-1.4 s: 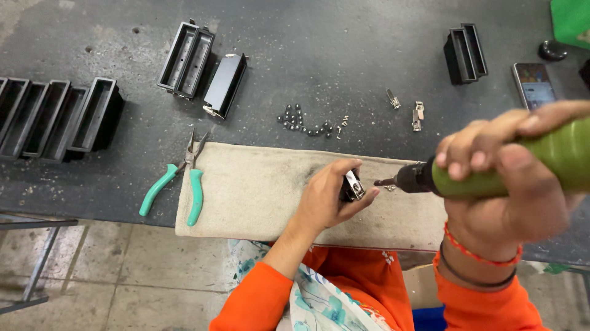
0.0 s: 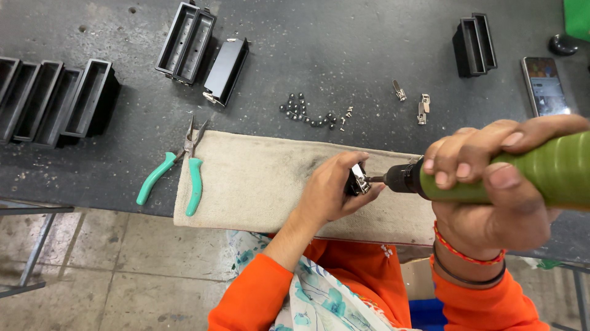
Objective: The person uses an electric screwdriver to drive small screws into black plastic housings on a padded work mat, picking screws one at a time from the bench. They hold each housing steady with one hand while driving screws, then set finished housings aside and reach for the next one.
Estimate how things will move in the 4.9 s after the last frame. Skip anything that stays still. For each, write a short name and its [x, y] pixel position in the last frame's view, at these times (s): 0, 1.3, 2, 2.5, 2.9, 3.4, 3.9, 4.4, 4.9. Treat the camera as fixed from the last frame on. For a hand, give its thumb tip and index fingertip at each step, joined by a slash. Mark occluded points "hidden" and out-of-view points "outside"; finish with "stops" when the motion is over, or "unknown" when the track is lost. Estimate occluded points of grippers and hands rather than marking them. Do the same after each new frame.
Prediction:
green electric screwdriver: [516, 173] [457, 157] [446, 146] outside stops
black plastic housing with metal clip: [356, 180] [363, 181] [365, 182] [361, 178] [361, 195] [307, 170] [283, 181] [242, 82] [238, 66]
bunch of silver metal clips: [422, 108] [422, 108] [422, 108] [422, 108] [422, 108] [422, 108] [422, 108] [429, 126] [435, 141]
left hand: [383, 188]/[363, 155] [389, 193]/[373, 158] [393, 195]/[377, 162] [385, 180]/[365, 151] [368, 205]/[363, 169] [328, 197]/[334, 178] [299, 204]/[286, 175] [239, 118]/[242, 100] [238, 98]/[236, 82]
right hand: [501, 167]/[514, 151] [501, 182]/[521, 152] [511, 208]/[512, 190] [455, 201]/[471, 192] [367, 216]/[376, 205] [369, 203]/[367, 193] [394, 197]/[392, 193] [385, 87]/[385, 65] [426, 142]/[420, 133]

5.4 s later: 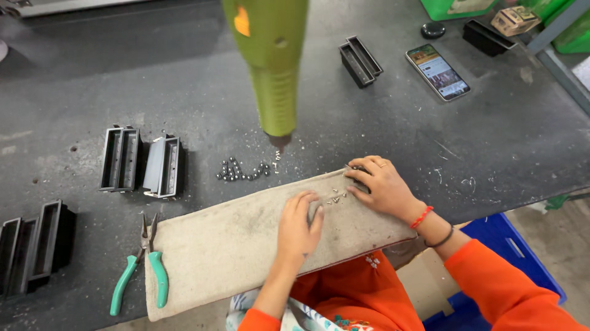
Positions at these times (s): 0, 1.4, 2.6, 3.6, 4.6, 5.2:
bunch of small silver screws: [336, 196] [336, 204] hidden [320, 250] [278, 279] [265, 288]
bunch of silver metal clips: [356, 169] [368, 174] stops
left hand: [320, 210]/[316, 198] [336, 290]/[334, 283] [337, 308]/[334, 298] [298, 234]/[313, 221] [258, 255]/[276, 236] [250, 260]/[271, 241]
right hand: [352, 188]/[350, 175] [339, 190]/[337, 176] [349, 198]/[341, 192] [343, 232]/[335, 225] [286, 160]/[282, 145] [301, 169]/[287, 164]

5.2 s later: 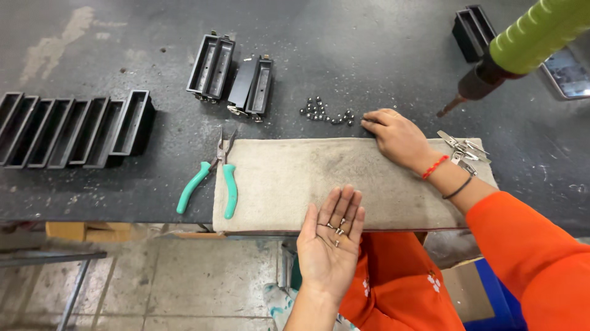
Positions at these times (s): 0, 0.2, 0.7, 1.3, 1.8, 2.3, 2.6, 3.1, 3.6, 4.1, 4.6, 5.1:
bunch of small silver screws: [337, 230] [330, 219] [340, 155] [298, 170] [280, 184] [471, 176] outside outside hidden hidden hidden hidden
bunch of shiny dark beads: [324, 112] [324, 112] [324, 112] [324, 112] [324, 112] [324, 112] [324, 112] [324, 112] [324, 112] [324, 112] [324, 112] [329, 96]
left hand: [311, 205]/[339, 191] [309, 195]/[333, 180] [322, 133]/[340, 122] [285, 146]/[292, 156] [265, 169]/[275, 169] [499, 191]/[496, 176] outside/[589, 145] [555, 189]/[542, 163] [572, 176]/[568, 154] [474, 224]/[478, 215] [305, 122]/[297, 79] [325, 93]/[326, 81]
right hand: [376, 133]/[363, 124] [377, 134]/[367, 129] [362, 134]/[357, 126] [366, 129]/[362, 125] [326, 171]/[325, 165] [478, 172]/[458, 163] outside outside outside [588, 149]/[573, 140] [333, 133]/[346, 97] [318, 105]/[318, 98]

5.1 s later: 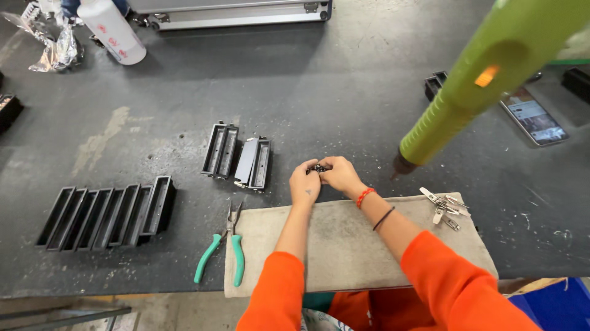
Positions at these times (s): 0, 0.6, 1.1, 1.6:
bunch of shiny dark beads: [318, 168] [477, 90] outside hidden
left hand: [316, 163]/[317, 151] [418, 149]/[423, 147] [373, 174]/[367, 167] [366, 179]/[361, 173]
right hand: [312, 172]/[311, 165] [414, 149]/[403, 145] outside unknown

